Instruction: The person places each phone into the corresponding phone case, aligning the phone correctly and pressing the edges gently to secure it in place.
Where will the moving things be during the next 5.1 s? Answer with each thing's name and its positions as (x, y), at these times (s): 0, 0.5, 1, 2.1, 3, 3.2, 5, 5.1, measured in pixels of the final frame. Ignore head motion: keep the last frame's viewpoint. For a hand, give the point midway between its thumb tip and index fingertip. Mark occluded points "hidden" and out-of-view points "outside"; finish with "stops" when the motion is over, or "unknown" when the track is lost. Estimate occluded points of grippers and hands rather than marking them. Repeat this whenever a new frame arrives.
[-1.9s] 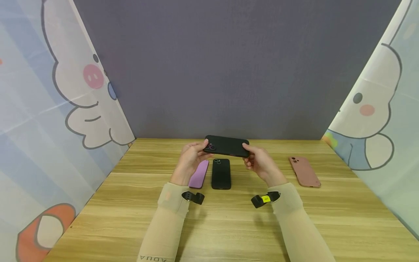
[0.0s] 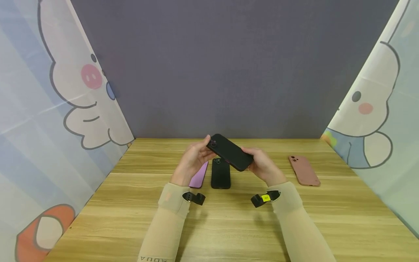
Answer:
phone in black case: (230, 152) (231, 147) (229, 149) (231, 157) (237, 161) (240, 162) (245, 171) (245, 171)
left hand: (211, 141) (223, 147) (220, 147) (238, 169) (243, 174) (247, 174) (253, 184) (253, 184)
right hand: (239, 151) (241, 148) (238, 151) (240, 162) (259, 157) (264, 157) (301, 164) (300, 164)

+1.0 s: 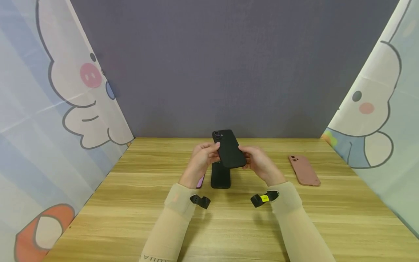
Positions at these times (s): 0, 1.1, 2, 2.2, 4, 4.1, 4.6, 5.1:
phone in black case: (229, 148) (231, 156) (238, 161) (240, 162) (245, 171) stops
left hand: (220, 147) (238, 168) (243, 173) (247, 174) (253, 184) (253, 184) (251, 184) (249, 181)
right hand: (238, 150) (240, 162) (259, 157) (264, 157) (301, 164) stops

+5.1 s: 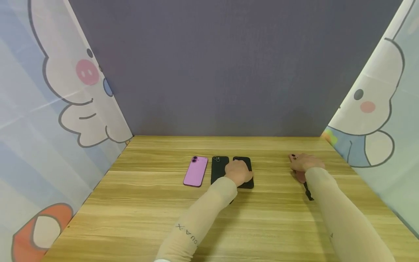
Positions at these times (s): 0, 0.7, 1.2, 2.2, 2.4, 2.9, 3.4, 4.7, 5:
left hand: (249, 180) (237, 173) (213, 166) (197, 172) (198, 172) (198, 172) (197, 171) (190, 167) (191, 167)

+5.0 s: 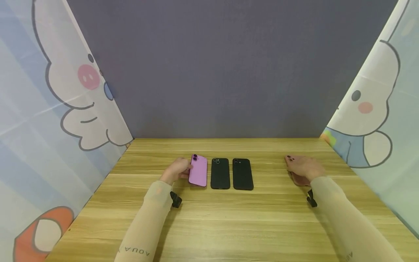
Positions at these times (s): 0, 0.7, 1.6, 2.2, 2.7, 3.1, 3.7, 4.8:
purple phone: (198, 170) (203, 167) (210, 165) (212, 164) (214, 161) (218, 157) (221, 154) (223, 153)
pink phone case: (298, 170) (283, 171) (266, 168) (259, 166) (250, 162) (246, 156) (242, 153) (237, 151)
left hand: (191, 169) (195, 167) (204, 164) (205, 164) (207, 161) (210, 156) (213, 153) (214, 153)
right hand: (297, 169) (280, 169) (262, 164) (255, 159) (247, 154) (244, 150) (240, 145) (236, 146)

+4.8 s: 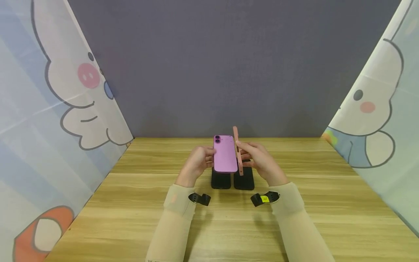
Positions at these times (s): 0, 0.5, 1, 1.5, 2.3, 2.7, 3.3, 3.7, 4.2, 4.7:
purple phone: (225, 154) (226, 154) (225, 154) (223, 155) (219, 158) (219, 158) (218, 157) (218, 158) hidden hidden
pink phone case: (238, 151) (237, 150) (236, 150) (234, 151) (231, 153) (231, 153) (230, 152) (230, 153) (229, 153) (226, 151)

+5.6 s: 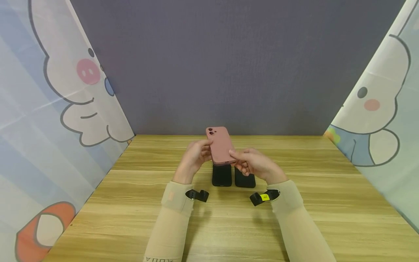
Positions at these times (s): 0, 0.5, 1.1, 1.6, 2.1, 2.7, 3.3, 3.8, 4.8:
left hand: (213, 142) (213, 142) (212, 141) (208, 136) (203, 136) stops
right hand: (231, 160) (232, 161) (232, 156) (235, 155) (238, 155) (234, 155) (239, 155) (242, 152) (243, 151)

